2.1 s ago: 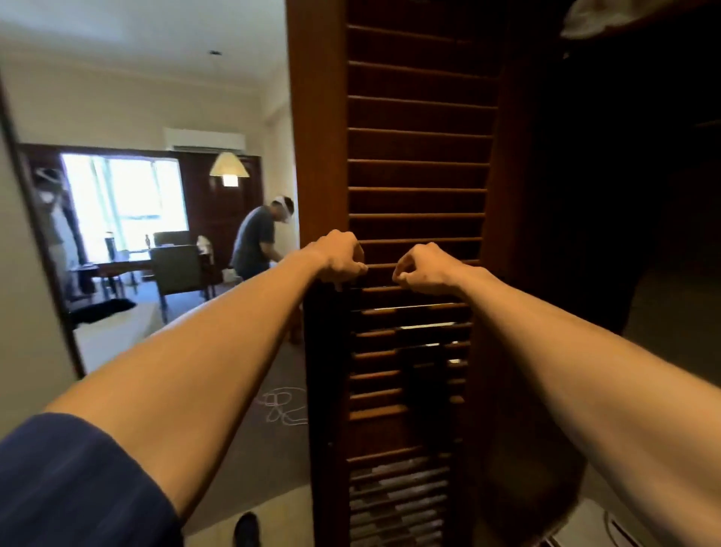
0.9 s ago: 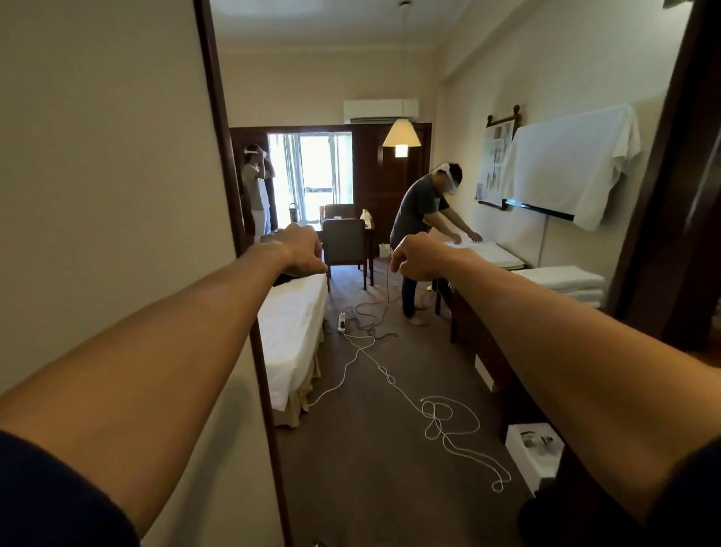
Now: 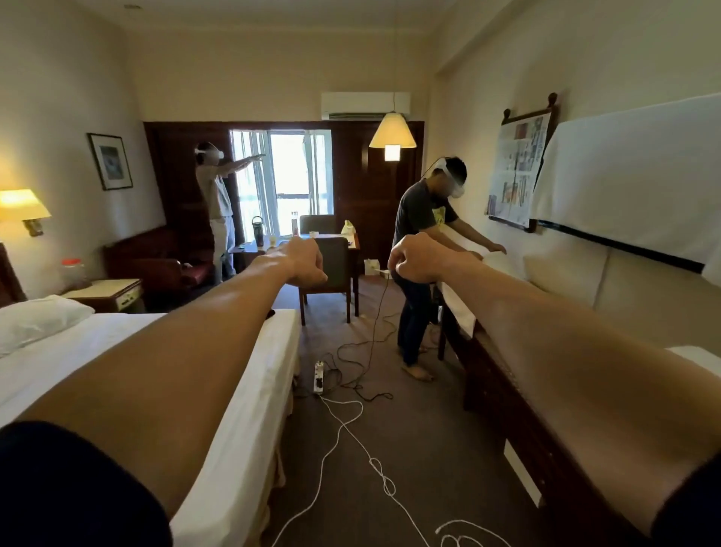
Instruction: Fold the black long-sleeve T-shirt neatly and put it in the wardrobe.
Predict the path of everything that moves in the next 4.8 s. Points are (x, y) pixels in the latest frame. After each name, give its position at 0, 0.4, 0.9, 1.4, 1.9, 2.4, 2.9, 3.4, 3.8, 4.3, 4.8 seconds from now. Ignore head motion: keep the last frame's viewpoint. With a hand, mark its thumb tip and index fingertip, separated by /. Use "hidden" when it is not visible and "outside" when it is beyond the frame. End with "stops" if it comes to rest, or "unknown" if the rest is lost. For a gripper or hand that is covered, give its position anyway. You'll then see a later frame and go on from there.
black long-sleeve T-shirt: (269, 314) (269, 314) (269, 314) (269, 314) (269, 314) (269, 314) (240, 300) (227, 242) (213, 218) (204, 231) (196, 214)
left hand: (325, 277)/(318, 277) (323, 244)/(318, 245) (294, 225)/(290, 227) (264, 232)/(262, 233) (248, 272)/(247, 275) (244, 309)/(239, 305) (232, 292)/(232, 292) (203, 227)/(201, 227) (183, 193)/(180, 194) (161, 225)/(162, 231) (161, 188)/(165, 198)
right hand: (400, 265)/(387, 272) (367, 236)/(362, 238) (317, 220)/(313, 223) (289, 229)/(285, 233) (265, 271)/(263, 274) (254, 304)/(249, 299) (244, 288)/(245, 291) (220, 233)/(220, 233) (190, 196)/(183, 196) (170, 189)/(171, 191) (159, 190)/(157, 189)

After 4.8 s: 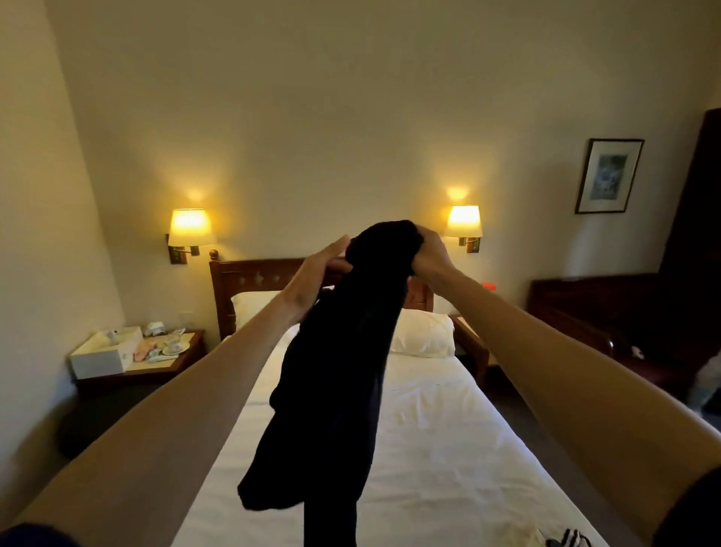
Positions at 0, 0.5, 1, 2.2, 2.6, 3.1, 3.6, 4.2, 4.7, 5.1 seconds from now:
black long-sleeve T-shirt: (335, 378) (390, 354) (410, 365) (314, 377) (321, 355) (316, 353) (321, 371) (250, 372) (326, 470) outside
left hand: (356, 245)/(365, 274) (311, 278)/(321, 277) (365, 290)/(359, 310) (275, 219)/(260, 216) (241, 259)/(244, 246) (227, 235)/(227, 256) (208, 248)/(208, 260) (148, 189)/(158, 204) (347, 313)/(339, 317) outside
right hand: (400, 245)/(393, 243) (404, 213)/(401, 210) (429, 208)/(415, 209) (362, 318)/(366, 315) (378, 245)/(374, 236) (385, 232)/(392, 250) (379, 231)/(379, 252) (297, 240)/(293, 269) (402, 406)/(387, 418) outside

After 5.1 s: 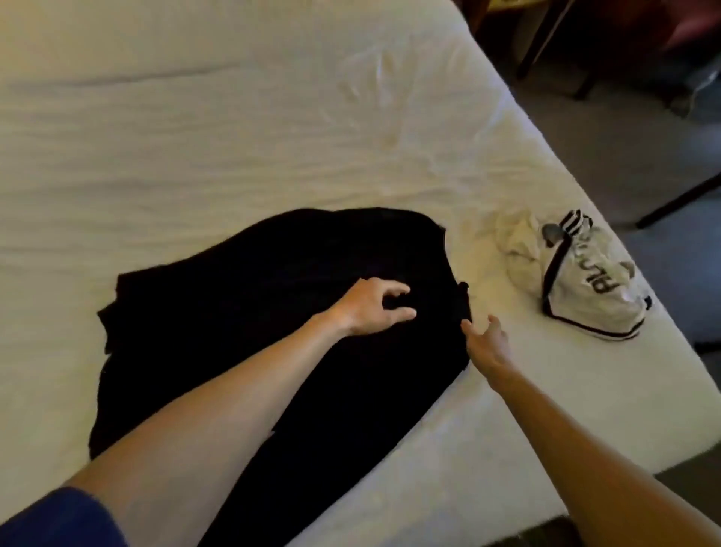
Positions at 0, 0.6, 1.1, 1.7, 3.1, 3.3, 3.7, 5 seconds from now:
black long-sleeve T-shirt: (287, 310) (287, 310) (274, 364) (262, 374) (274, 330) (275, 329) (290, 335) (290, 332)
left hand: (415, 309)/(406, 286) (262, 426)/(261, 399) (207, 476)/(221, 434) (151, 513)/(167, 466) (318, 382)/(314, 351) (313, 382)/(315, 353) (277, 410)/(268, 401) (107, 439)/(100, 444)
right hand: (459, 320)/(476, 321) (361, 450)/(345, 434) (334, 512)/(331, 470) (300, 484)/(281, 451) (452, 341)/(454, 322) (473, 355)/(467, 347) (461, 364)/(458, 331) (308, 387)/(313, 392)

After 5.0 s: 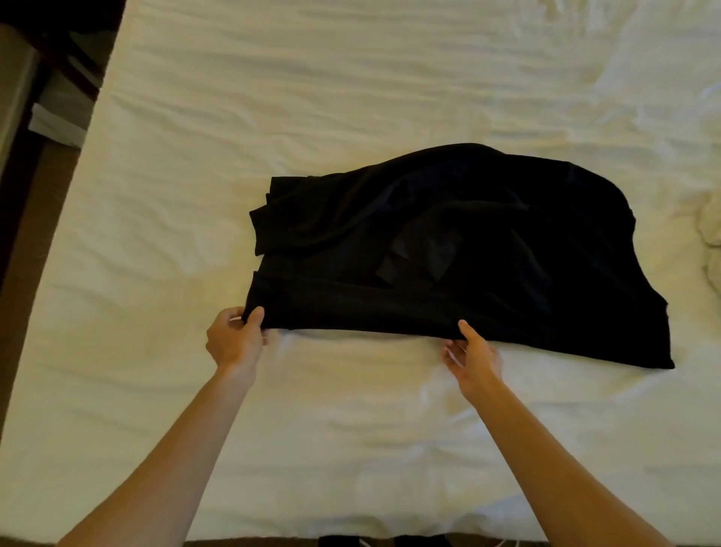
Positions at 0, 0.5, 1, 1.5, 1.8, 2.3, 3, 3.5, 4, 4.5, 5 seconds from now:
black long-sleeve T-shirt: (456, 259) (438, 272) (412, 277) (408, 263) (428, 240) (420, 271) (442, 274) (442, 274) (430, 279) (441, 275) (417, 274)
left hand: (258, 311)/(250, 313) (299, 332)/(270, 310) (487, 360)/(480, 335) (521, 271)/(552, 235) (532, 223)/(546, 212) (513, 348)/(511, 318) (345, 330)/(333, 311) (294, 316)/(292, 304) (313, 244)/(314, 238) (402, 160)/(391, 135) (423, 260)/(397, 236)
right hand: (455, 323)/(452, 330) (519, 343)/(513, 364) (624, 353)/(653, 373) (606, 339)/(622, 321) (640, 316)/(633, 314) (633, 326)/(638, 320) (466, 337)/(460, 310) (426, 316)/(429, 297) (436, 271)/(440, 226) (449, 266)/(444, 229) (573, 316)/(604, 285)

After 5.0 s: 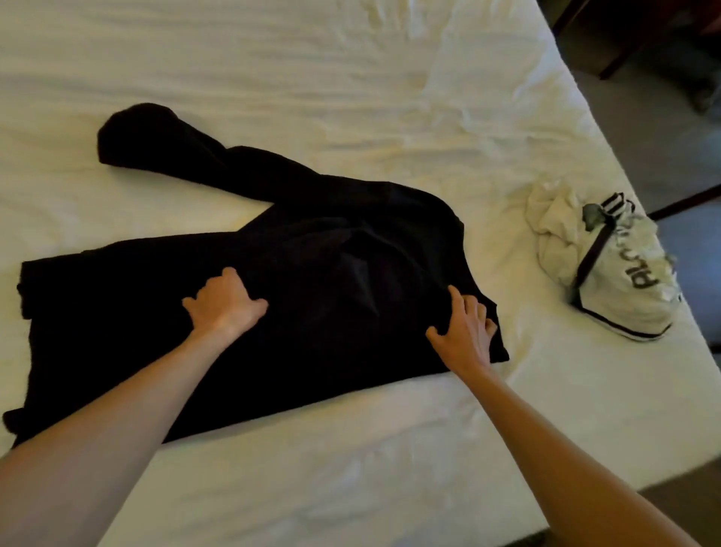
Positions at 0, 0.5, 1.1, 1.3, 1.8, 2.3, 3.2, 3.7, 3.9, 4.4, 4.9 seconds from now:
left hand: (264, 301)/(231, 277) (248, 338)/(245, 332) (158, 402)/(126, 429) (64, 360)/(80, 372) (55, 380)/(55, 387) (360, 369)/(353, 340) (299, 382)/(297, 343) (103, 320)/(99, 284) (84, 315)/(93, 284) (46, 330)/(57, 315) (229, 256)/(238, 245)
right hand: (431, 327)/(454, 289) (464, 347)/(464, 339) (385, 370)/(370, 347) (390, 357)/(378, 339) (392, 359)/(381, 344) (417, 344)/(400, 321) (344, 367)/(345, 329) (272, 266)/(250, 233) (278, 246)/(240, 214) (301, 264)/(292, 262) (353, 244)/(344, 231)

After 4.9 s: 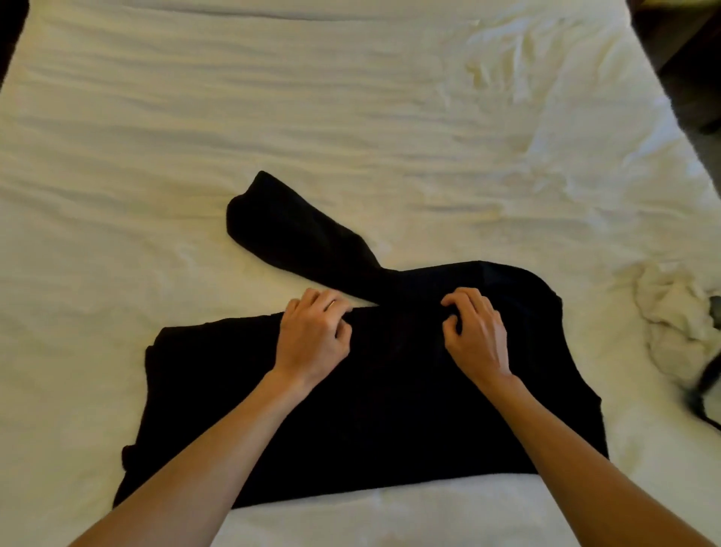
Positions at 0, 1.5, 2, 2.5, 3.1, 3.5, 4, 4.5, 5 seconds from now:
black long-sleeve T-shirt: (372, 389) (390, 398) (387, 401) (383, 404) (371, 417) (372, 406) (375, 421) stops
left hand: (338, 322)/(347, 311) (408, 377)/(390, 358) (329, 382)/(312, 374) (272, 382)/(270, 374) (185, 383)/(201, 380) (194, 408)/(173, 405) (204, 433)/(236, 381) (378, 395)/(376, 369) (379, 407)/(373, 360)
right hand: (454, 318)/(446, 304) (471, 392)/(467, 326) (463, 390)/(454, 328) (429, 397)/(432, 326) (399, 400)/(391, 350) (414, 399)/(415, 380) (448, 415)/(443, 390) (469, 357)/(461, 333) (433, 374)/(446, 334)

